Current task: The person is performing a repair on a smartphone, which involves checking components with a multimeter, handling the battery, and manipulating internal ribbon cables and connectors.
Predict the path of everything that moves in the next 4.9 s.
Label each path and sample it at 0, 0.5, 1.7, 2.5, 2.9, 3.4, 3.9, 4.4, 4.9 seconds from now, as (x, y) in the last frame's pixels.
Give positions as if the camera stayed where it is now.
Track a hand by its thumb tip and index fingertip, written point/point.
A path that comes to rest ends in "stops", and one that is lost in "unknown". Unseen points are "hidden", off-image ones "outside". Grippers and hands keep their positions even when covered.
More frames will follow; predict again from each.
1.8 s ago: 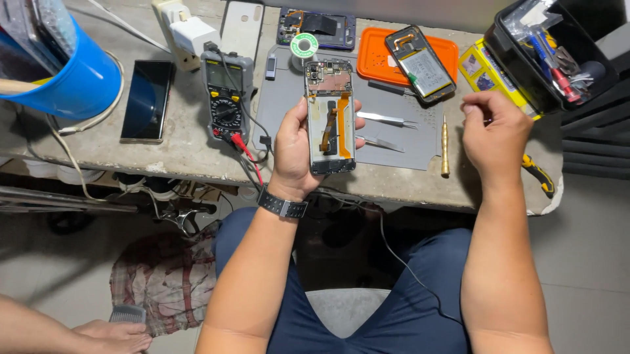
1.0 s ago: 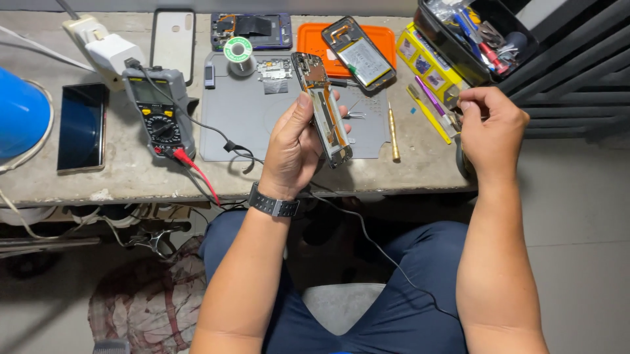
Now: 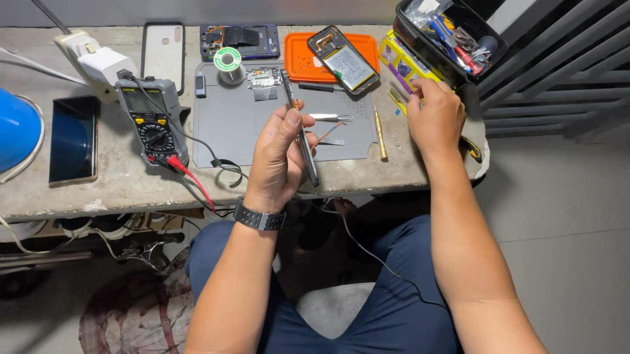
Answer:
opened smartphone with black screen: (300, 128) (276, 132) (209, 142) (159, 154) (161, 167) (172, 168) (213, 170) (238, 168) (250, 165)
purple precision knife: (402, 82) (373, 88) (302, 109) (288, 110) (280, 112) (274, 113) (286, 119) (286, 122) (301, 123)
phone motherboard: (278, 89) (267, 94) hidden (229, 155) (229, 155) (229, 155) hidden hidden hidden
left hand: (294, 114)/(300, 104) (278, 123)/(273, 117) (203, 126)/(191, 115) (110, 144)/(183, 106) (107, 153)/(186, 111) (129, 157)/(176, 133) (179, 149)/(218, 136) (212, 146)/(247, 138) (231, 139)/(264, 136)
right hand: (417, 95)/(415, 86) (356, 102)/(357, 95) (273, 121)/(281, 111) (260, 120)/(259, 119) (255, 120)/(251, 112) (245, 120)/(243, 113) (257, 111)/(249, 106) (255, 118)/(249, 112) (266, 120)/(266, 112)

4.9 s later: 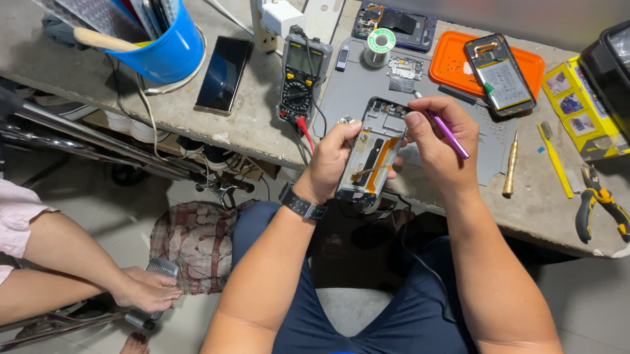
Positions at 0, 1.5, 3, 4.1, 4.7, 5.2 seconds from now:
opened smartphone with black screen: (374, 152) (381, 151) (386, 148) (329, 116) (356, 129) (389, 128)
purple precision knife: (443, 129) (452, 129) (464, 135) (420, 144) (503, 170) (450, 139)
left hand: (367, 121)/(399, 130) (373, 121)/(406, 132) (374, 116)/(412, 126) (302, 93)/(346, 84) (333, 102)/(380, 98) (373, 103)/(404, 105)
right hand: (408, 115)/(409, 106) (423, 116)/(420, 108) (424, 120)/(429, 111) (424, 139)/(394, 125) (502, 141)/(489, 131) (439, 137)/(425, 125)

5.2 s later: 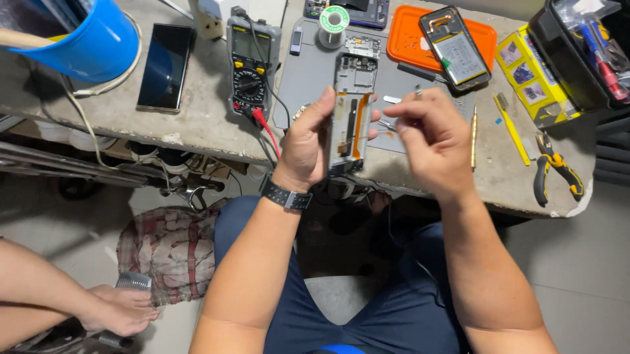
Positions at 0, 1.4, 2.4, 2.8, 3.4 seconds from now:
opened smartphone with black screen: (351, 114) (319, 98) (259, 102) (261, 113) (248, 119)
purple precision knife: (413, 120) (427, 101) (393, 90) (345, 85) (320, 100)
left hand: (332, 88)/(364, 88) (316, 87)/(310, 64) (239, 77)/(265, 56) (251, 93)/(261, 80) (240, 98)/(240, 80)
right hand: (402, 119)/(387, 108) (406, 102)/(401, 66) (365, 102)/(353, 106) (338, 108)/(321, 103) (309, 131)/(322, 111)

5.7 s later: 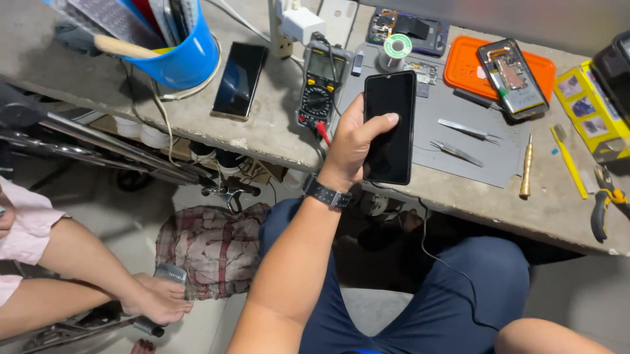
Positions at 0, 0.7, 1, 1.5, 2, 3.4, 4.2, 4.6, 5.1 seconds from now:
purple precision knife: hidden (480, 131) (482, 133) (470, 133) (466, 136) (455, 146) (463, 143) stops
left hand: (395, 112)/(391, 93) (395, 109)/(386, 93) (409, 118)/(395, 101) (403, 117)/(381, 98) (402, 118)/(380, 95) (399, 118)/(376, 91) (401, 117)/(380, 95) (402, 119)/(379, 93) (403, 115)/(379, 89)
right hand: outside/(599, 187) (445, 124)/(447, 112) (444, 127)/(443, 122) (428, 128)/(433, 124) (423, 131)/(429, 128) (417, 137)/(421, 132) (422, 135)/(427, 131) (420, 138)/(427, 133) (421, 144)/(427, 139)

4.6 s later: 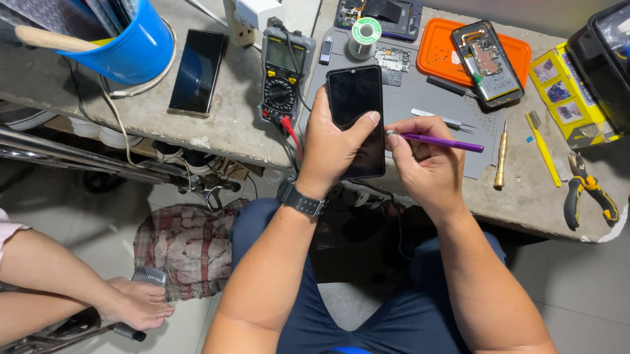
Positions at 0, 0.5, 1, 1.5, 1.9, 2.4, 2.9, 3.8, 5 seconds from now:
purple precision knife: (436, 141) (439, 143) (442, 141) (443, 137) (438, 152) (438, 154) (444, 143) (436, 189) (438, 199)
left hand: (376, 114)/(351, 86) (376, 109)/(351, 81) (377, 110)/(353, 80) (376, 106)/(353, 81) (374, 107)/(350, 80) (376, 104)/(351, 79) (375, 105)/(351, 79) (364, 97)/(350, 93) (352, 119)/(355, 84)
right hand: (394, 133)/(401, 129) (396, 140)/(402, 135) (397, 144)/(402, 140) (397, 139)/(402, 136) (396, 147)/(398, 142) (395, 148)/(396, 143) (394, 147)/(395, 140) (398, 151)/(394, 154) (393, 169)/(390, 169)

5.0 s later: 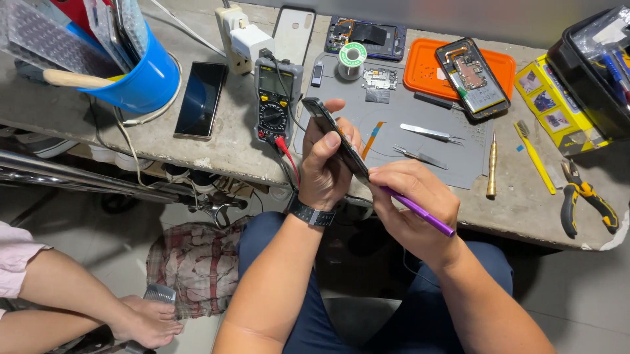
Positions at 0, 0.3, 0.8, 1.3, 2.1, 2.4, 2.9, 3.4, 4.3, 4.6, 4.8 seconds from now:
opened smartphone with black screen: (337, 141) (337, 139) (343, 136) (343, 135) (346, 134) (347, 134) (350, 134) (351, 132) (358, 134) (364, 140) (367, 142)
purple precision knife: (415, 207) (418, 206) (427, 190) (415, 180) (434, 155) (435, 160) (439, 164) (429, 179) (445, 161) (438, 174) (446, 164)
left hand: (336, 135)/(339, 103) (338, 135)/(340, 103) (350, 123)/(341, 107) (362, 120)/(335, 107) (360, 118)/(340, 108) (360, 119)/(340, 109) (361, 123)/(341, 114) (367, 118)/(347, 109) (369, 120)/(352, 113) (378, 123)/(360, 117) (370, 123)/(363, 117)
right hand: (373, 180)/(368, 181) (374, 179)/(369, 180) (385, 164)/(379, 166) (386, 152)/(380, 152) (390, 154)/(391, 141) (386, 160)/(389, 146) (390, 166)/(391, 155) (392, 155)/(390, 154) (391, 159)/(396, 149) (393, 154)/(396, 146) (395, 156)/(399, 144)

